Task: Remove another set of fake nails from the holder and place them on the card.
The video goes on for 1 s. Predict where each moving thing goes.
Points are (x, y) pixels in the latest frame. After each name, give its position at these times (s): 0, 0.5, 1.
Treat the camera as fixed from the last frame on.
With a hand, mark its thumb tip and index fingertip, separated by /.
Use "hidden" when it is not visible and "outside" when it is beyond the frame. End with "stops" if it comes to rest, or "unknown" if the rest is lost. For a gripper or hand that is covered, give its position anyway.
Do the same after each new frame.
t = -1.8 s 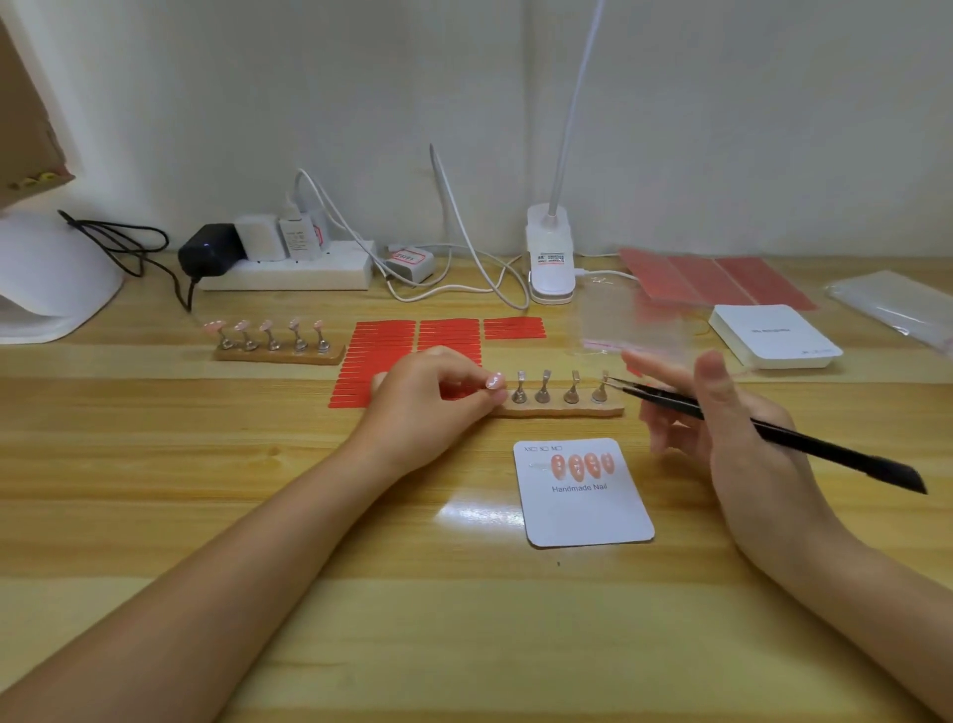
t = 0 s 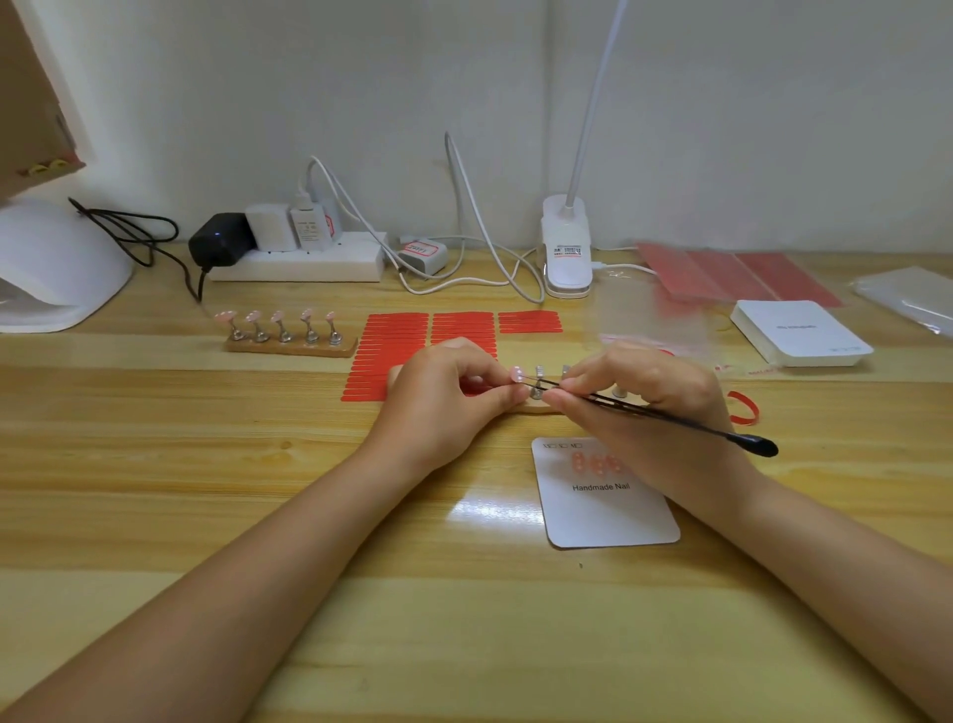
black tweezers: hidden (675, 391) (695, 372)
pink fake nail: hidden (531, 356) (550, 338)
left hand: (539, 388)/(531, 389) (535, 388)/(528, 391) (524, 387)/(523, 336)

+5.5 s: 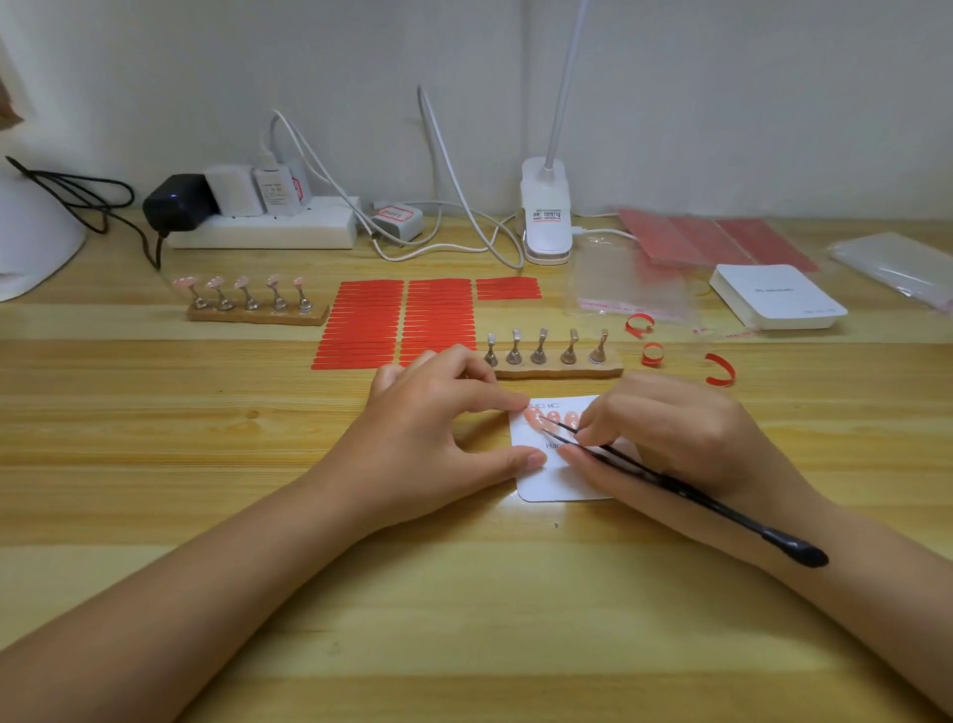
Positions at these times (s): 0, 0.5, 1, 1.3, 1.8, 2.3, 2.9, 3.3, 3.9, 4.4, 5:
black tweezers: hidden (672, 491) (672, 491) (674, 501) (654, 517) (696, 440) (744, 393) (737, 402) (723, 463) (747, 399) (714, 392)
white nail display card: (566, 453) (566, 453) (566, 453) (566, 453) (566, 453) (577, 453) (503, 485) (515, 471) (519, 442) (538, 466) (537, 466)
pink fake nail: hidden (531, 415) (539, 413) (543, 415) (534, 421) (533, 431) (533, 431) (533, 431) (545, 440) (557, 435) (556, 434)
left hand: (552, 462)/(548, 403) (551, 460)/(550, 403) (550, 463)/(549, 404) (550, 462)/(547, 403) (554, 462)/(549, 400) (552, 459)/(547, 400) (488, 403)/(545, 344) (533, 495)/(524, 439) (501, 433)/(469, 457) (530, 464)/(533, 434) (533, 467)/(541, 423)

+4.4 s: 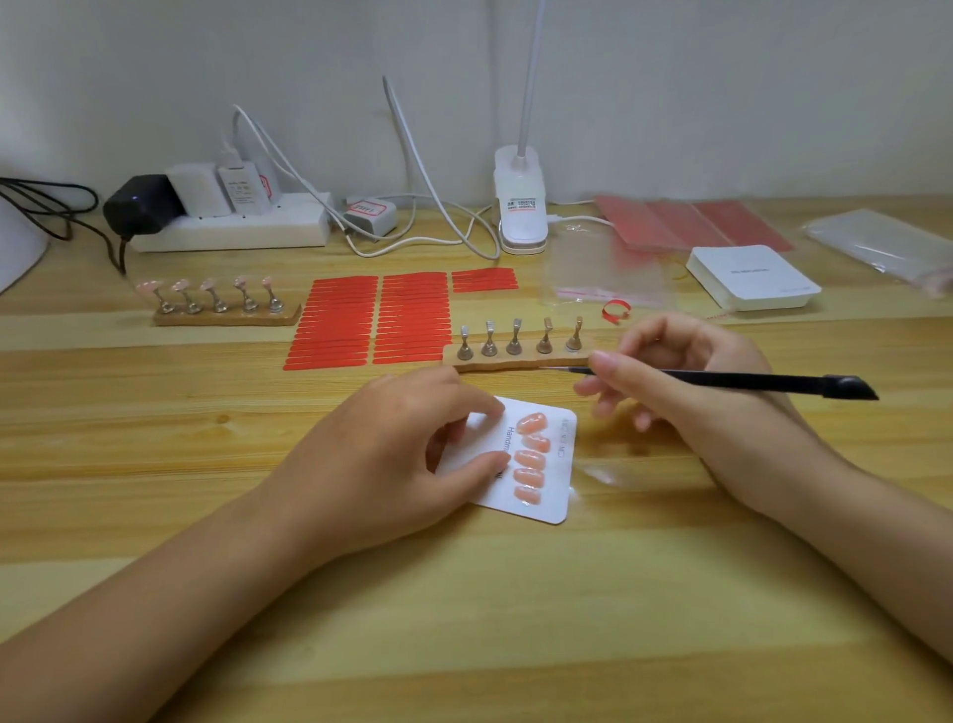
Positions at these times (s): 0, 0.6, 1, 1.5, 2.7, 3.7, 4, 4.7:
black tweezers: (715, 380) (686, 375) (681, 371) (690, 373) (684, 372) (685, 372) (689, 373) (711, 407)
left hand: (505, 456)/(509, 425) (507, 459)/(517, 414) (509, 458)/(520, 416) (506, 458)/(518, 413) (511, 459)/(515, 422) (517, 453)/(543, 415) stops
right hand: (598, 367)/(608, 362) (565, 391)/(610, 387) (563, 390)/(601, 378) (590, 401)/(607, 384) (592, 389)/(611, 371) (592, 391)/(614, 375) (589, 390)/(614, 376) (577, 408)/(624, 415)

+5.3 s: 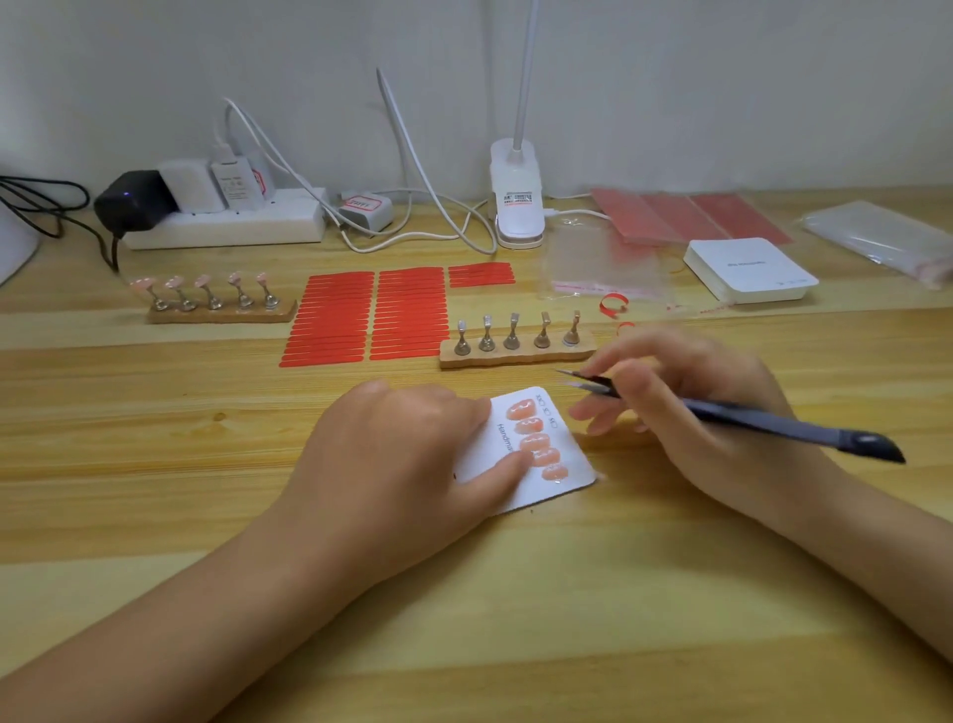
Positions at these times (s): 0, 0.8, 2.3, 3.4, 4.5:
black tweezers: (733, 416) (682, 416) (671, 428) (681, 433) (708, 432)
white nail display card: (521, 452) (575, 446) (568, 451) stops
left hand: (529, 451)/(476, 459) (549, 462)/(529, 387) (533, 457)/(535, 395) stops
right hand: (593, 350)/(587, 372) (572, 379)/(543, 382) (553, 421)/(574, 428) (561, 425)/(586, 428) (578, 430)/(610, 433)

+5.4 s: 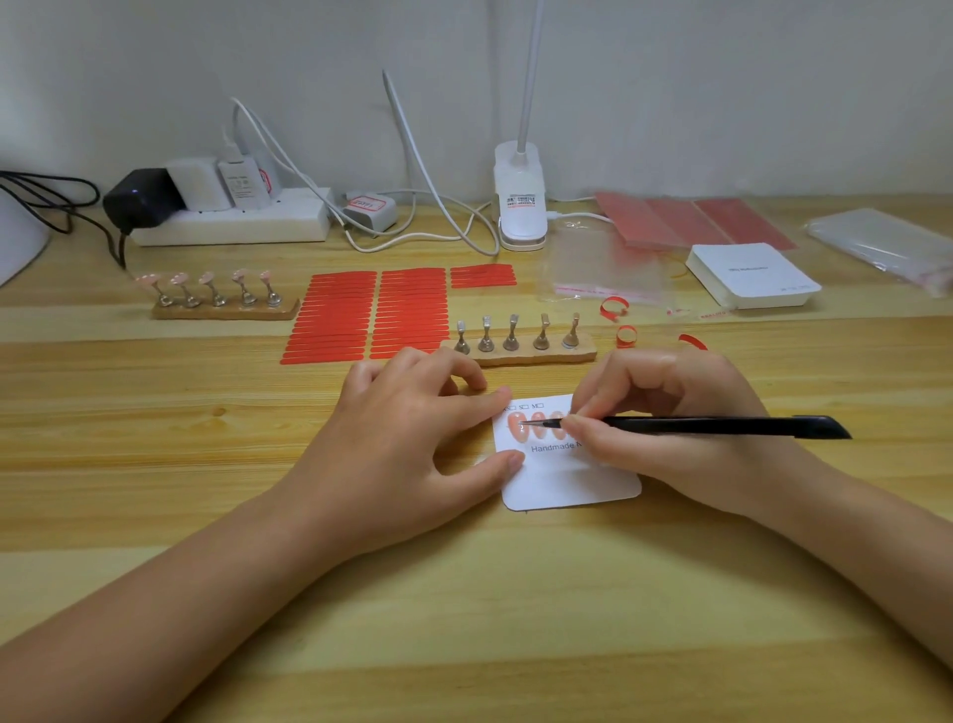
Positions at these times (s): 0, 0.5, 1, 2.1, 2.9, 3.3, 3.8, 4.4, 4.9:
black tweezers: (688, 425) (680, 421) (681, 414) (640, 338) outside outside outside (691, 206) (537, 275)
wooden nail holder with five metal stands: (518, 352) (518, 352) (518, 352) (525, 350) outside outside hidden hidden hidden
left hand: (526, 457)/(530, 397) (529, 459)/(529, 399) (530, 455)/(531, 398) (509, 450)/(527, 390) (537, 432)/(541, 397) (555, 448)/(559, 393) (553, 449)/(569, 376) (499, 348)/(506, 302) (454, 309)/(452, 284)
right hand: (566, 427)/(587, 433) (555, 430)/(580, 436) (553, 413)/(576, 422) (566, 364)/(603, 321) outside outside outside (596, 176)/(577, 196) (476, 280)/(478, 265)

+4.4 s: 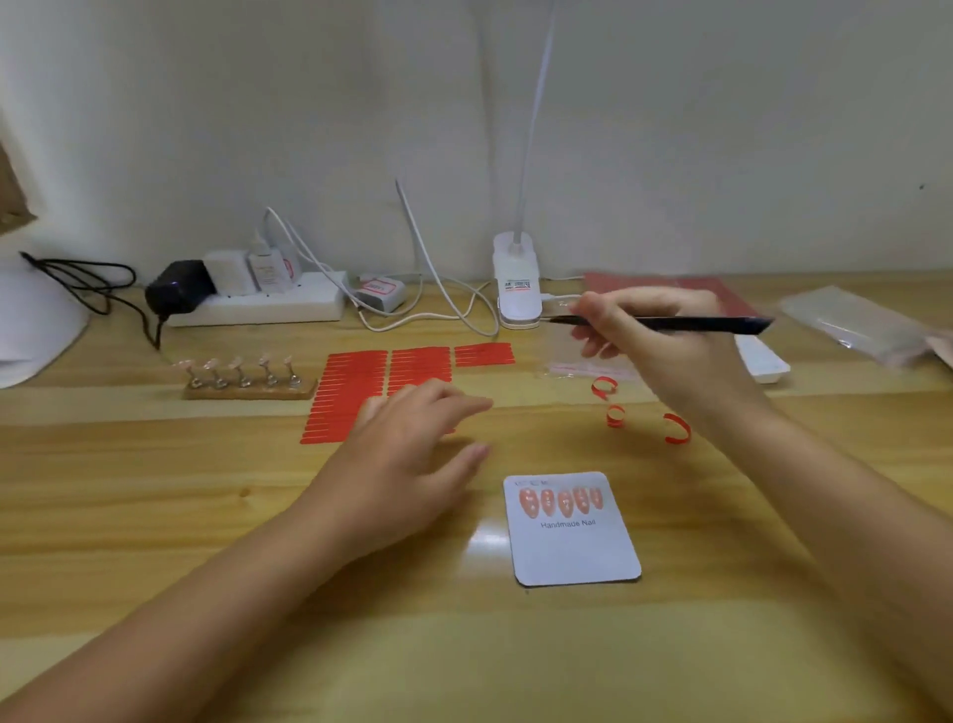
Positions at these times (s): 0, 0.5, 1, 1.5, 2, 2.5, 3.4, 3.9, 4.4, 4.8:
black tweezers: (658, 323) (533, 361) (520, 374) (520, 370) (521, 371) (516, 374) (593, 325) (663, 290) (729, 342) (771, 400)
red adhesive tape strip: (484, 362) (484, 362) (484, 362) (484, 362) (473, 363) (471, 363) (500, 341) (569, 297) (588, 342) (610, 378)
left hand: (499, 436)/(505, 390) (458, 391)/(456, 366) (458, 390)/(457, 365) (458, 390)/(458, 367) (458, 390)/(458, 367) (457, 391)/(458, 369) (456, 390)/(457, 370) (456, 390)/(455, 368) (489, 407)/(493, 392) (572, 563)/(583, 460)
right hand: (578, 299)/(563, 310) (478, 364)/(480, 353) (468, 370)/(467, 365) (469, 368)/(469, 362) (469, 369)/(471, 367) (469, 368)/(469, 370) (537, 312)/(536, 322) (594, 272)/(597, 282) (649, 313)/(653, 318) (692, 361)/(691, 365)

